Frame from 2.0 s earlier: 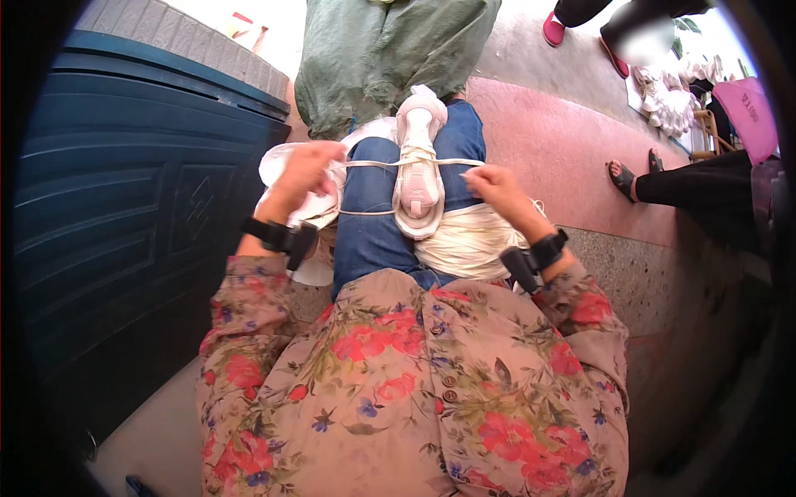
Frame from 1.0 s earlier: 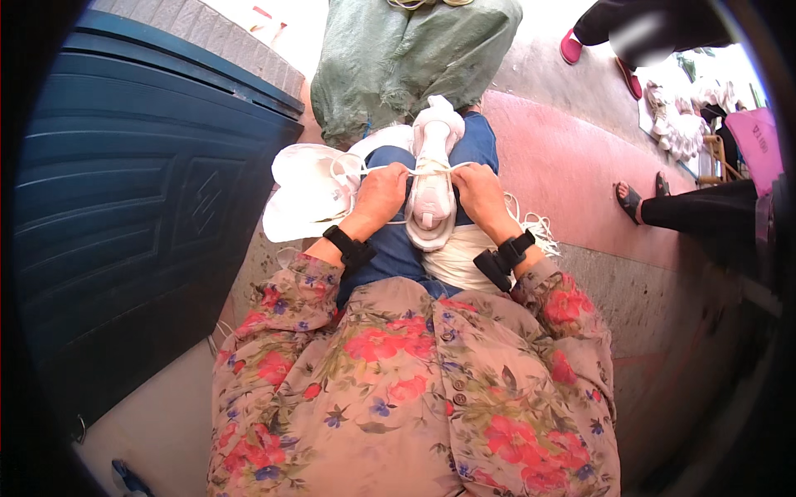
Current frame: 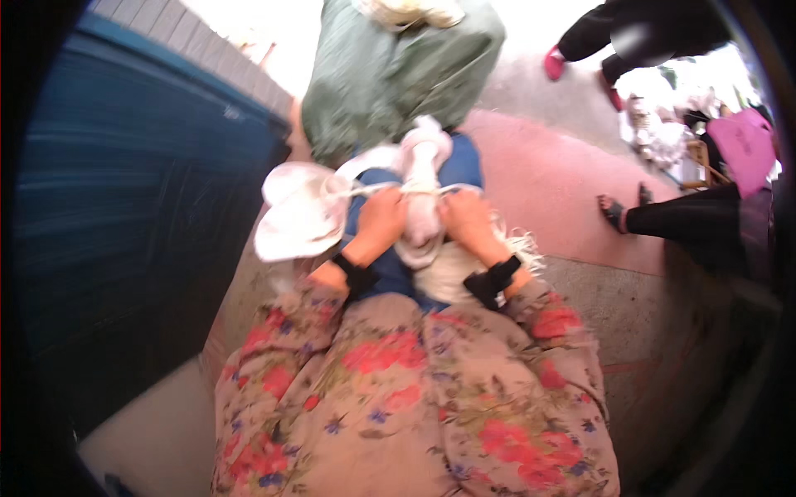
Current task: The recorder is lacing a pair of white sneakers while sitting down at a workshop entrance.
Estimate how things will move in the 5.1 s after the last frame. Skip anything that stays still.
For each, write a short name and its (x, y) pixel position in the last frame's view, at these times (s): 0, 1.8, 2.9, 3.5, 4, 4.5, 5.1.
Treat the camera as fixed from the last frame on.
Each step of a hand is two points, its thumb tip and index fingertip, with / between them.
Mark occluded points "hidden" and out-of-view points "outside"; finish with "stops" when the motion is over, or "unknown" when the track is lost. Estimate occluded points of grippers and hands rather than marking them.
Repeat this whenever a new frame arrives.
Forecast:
flat cream shoelace: (422, 189) (468, 178) (417, 185) (443, 192) (446, 201) (419, 192) (424, 188)
left hand: (404, 202)/(398, 201) (443, 179)/(440, 173) (391, 191)/(392, 187) (394, 187)/(393, 180) (423, 196)/(424, 197) (192, 74)/(195, 82) (414, 196)/(413, 192)
right hand: (434, 212)/(446, 207) (523, 175)/(520, 165) (412, 198)/(415, 197) (717, 186)/(712, 210) (732, 246)/(725, 252) (470, 181)/(468, 173) (442, 209)/(449, 213)

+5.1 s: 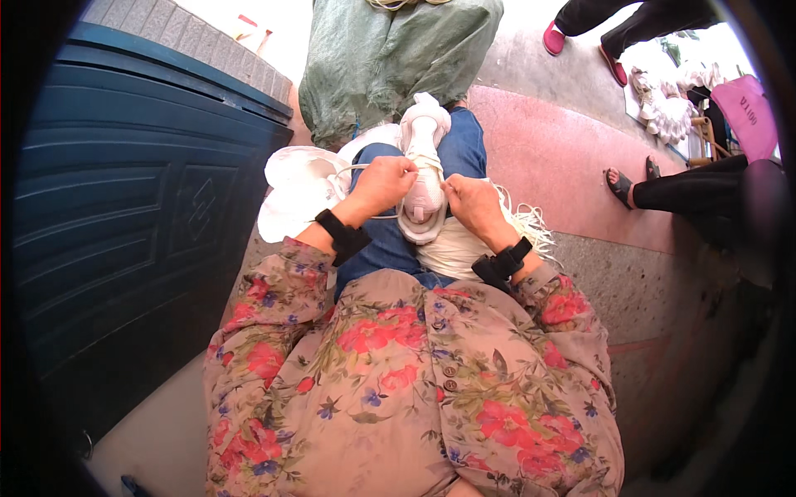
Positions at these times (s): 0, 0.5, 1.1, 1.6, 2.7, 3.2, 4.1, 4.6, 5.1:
flat cream shoelace: (425, 164) (419, 163) (420, 164) (421, 164) (431, 165) (425, 159) (417, 164) (405, 172) (420, 169)
left hand: (415, 172)/(414, 168) (400, 182)/(397, 181) (407, 179)/(409, 179) (415, 177)/(414, 175) (421, 167)/(422, 156) outside (401, 172)/(405, 146) (359, 170)/(366, 158) (186, 173)/(188, 169)
right hand: (444, 185)/(452, 189) (434, 184)/(432, 168) (433, 176)/(433, 157) (433, 176)/(433, 155) (450, 152)/(452, 139) (448, 181)/(445, 180) (432, 175)/(426, 164) (414, 177)/(422, 173) (604, 136)/(592, 125)

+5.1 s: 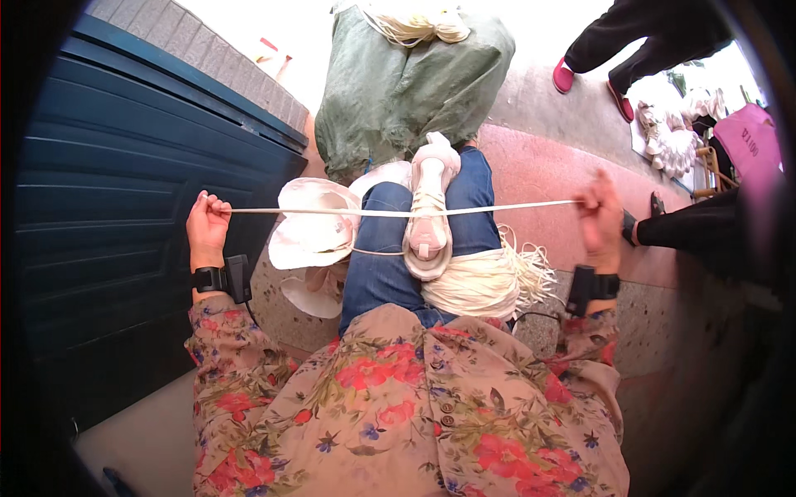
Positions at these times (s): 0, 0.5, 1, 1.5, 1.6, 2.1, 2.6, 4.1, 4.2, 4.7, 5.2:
flat cream shoelace: (428, 211) (429, 213) (429, 204) (430, 206) (430, 205) (431, 205) (432, 206) (427, 210) (430, 213) (449, 226) (460, 237)
left hand: (203, 192)/(205, 188) (375, 209)/(380, 201) (400, 219)/(401, 219) (407, 216)/(405, 217) (409, 216)/(407, 217) (416, 216)/(411, 216) (410, 223)/(408, 221) (400, 202)/(399, 199) (397, 199)/(402, 192) (430, 197)/(432, 194) (439, 211)/(438, 208)
right hand: (606, 179)/(595, 168) (506, 231)/(499, 218) (459, 225)/(458, 226) (456, 227)/(453, 224) (454, 225)/(453, 223) (454, 226)/(460, 227) (458, 227)/(461, 229) (463, 220)/(459, 218) (550, 204)/(547, 201) (603, 212)/(605, 202) (551, 223)/(542, 214)

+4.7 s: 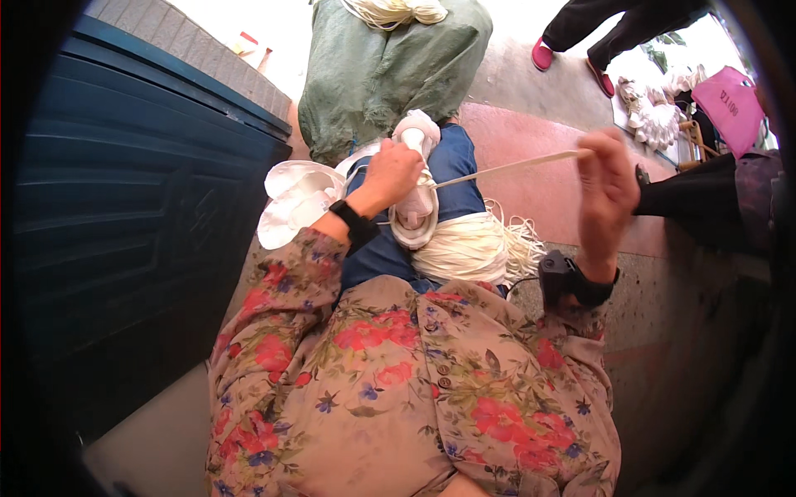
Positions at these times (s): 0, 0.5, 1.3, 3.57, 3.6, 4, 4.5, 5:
flat cream shoelace: (435, 185) (446, 197) (447, 199) (432, 195) (431, 196) (437, 189) (414, 181) (416, 177)
left hand: (416, 166)/(417, 164) (425, 180)/(424, 177) (428, 176)/(429, 175) (437, 187)/(436, 184) (439, 189)/(439, 186) (427, 161)/(431, 150) (383, 182)/(386, 178) (385, 185)/(384, 186)
right hand: (578, 153)/(579, 145) (531, 169)/(522, 162) (521, 164)/(512, 155) (429, 220)/(440, 225) (425, 222)/(436, 226) (465, 235)/(477, 234) (409, 193)/(408, 193) (401, 198)/(404, 195)

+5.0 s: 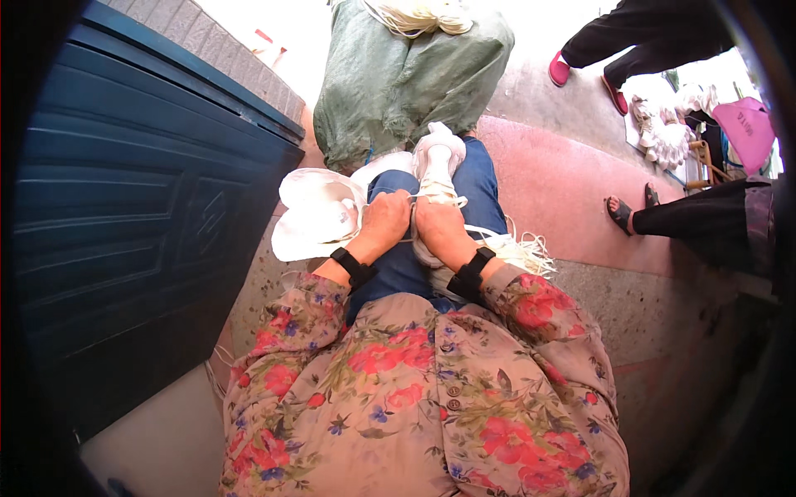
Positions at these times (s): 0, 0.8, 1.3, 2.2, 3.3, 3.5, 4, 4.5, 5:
flat cream shoelace: (438, 194) (463, 195) (477, 208) (449, 202) (450, 201) (452, 198) stops
left hand: (406, 201)/(404, 201) (451, 218)/(462, 211) (306, 139)/(318, 150) (403, 211)/(400, 209) (412, 222)/(402, 215) (413, 221)/(405, 214) (414, 222)/(418, 218) (448, 222)/(447, 227) (447, 220)/(447, 214)
right hand: (422, 214)/(425, 212) (511, 105)/(487, 128) (570, 178)/(567, 192) (588, 188)/(581, 172) (466, 222)/(465, 221) (466, 222)/(466, 221) (468, 220)/(470, 221) (468, 223)/(470, 222) (463, 221)/(461, 218)

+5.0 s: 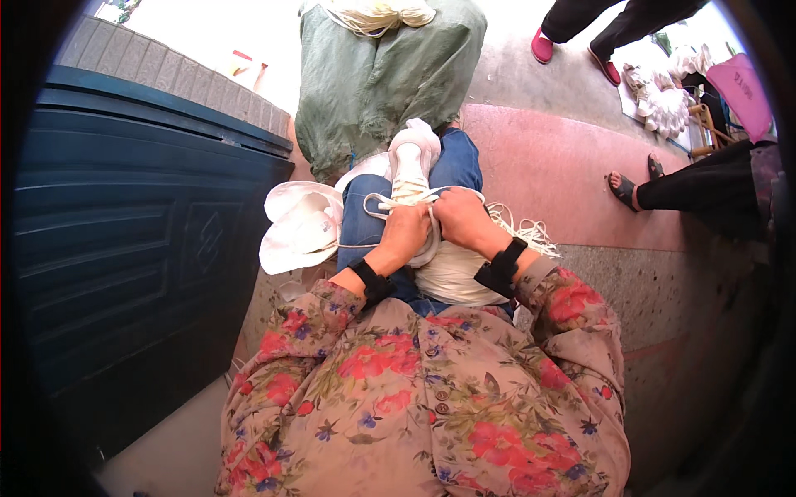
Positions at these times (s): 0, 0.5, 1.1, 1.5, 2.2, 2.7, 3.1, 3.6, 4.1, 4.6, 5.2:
white and pink sneaker upper: (412, 190) (413, 190) (415, 201) (407, 208) (379, 202) (379, 202) (379, 202) (379, 202) hidden hidden hidden
flat cream shoelace: (410, 195) (410, 196) (422, 201) (410, 203) (378, 208) (378, 208) (378, 208) (378, 208) hidden hidden hidden
white and pink sneaker upper: (301, 226) (301, 226) (301, 226) (301, 226) (301, 226) (284, 204) (331, 179) (364, 180) (426, 189) (410, 202) (416, 183)
stack of white sneaker uppers: (305, 239) (305, 239) (305, 239) (305, 239) (305, 239) (237, 282) (274, 228) (248, 215) (262, 283) stops
flat cream shoelace: hidden hidden hidden hidden (431, 228) (406, 187) (393, 217) (381, 245) (467, 242) (542, 239) (455, 192)
left hand: (425, 219)/(427, 212) (430, 218)/(428, 217) (400, 160)/(401, 155) (410, 146)/(407, 143) (267, 260)/(267, 261) (232, 185)/(232, 175) (278, 208)/(284, 204) (292, 205)/(295, 198) (395, 260)/(400, 237) (393, 274)/(406, 257) (408, 253)/(414, 243)
right hand: (442, 218)/(441, 215) (440, 210)/(438, 194) (466, 251)/(465, 246) (437, 290)/(445, 286) (449, 220)/(436, 215) (410, 199)/(405, 183) (335, 217)/(344, 211) (380, 207)/(376, 214) (475, 167)/(468, 179) (545, 208)/(542, 196) (443, 220)/(449, 215)

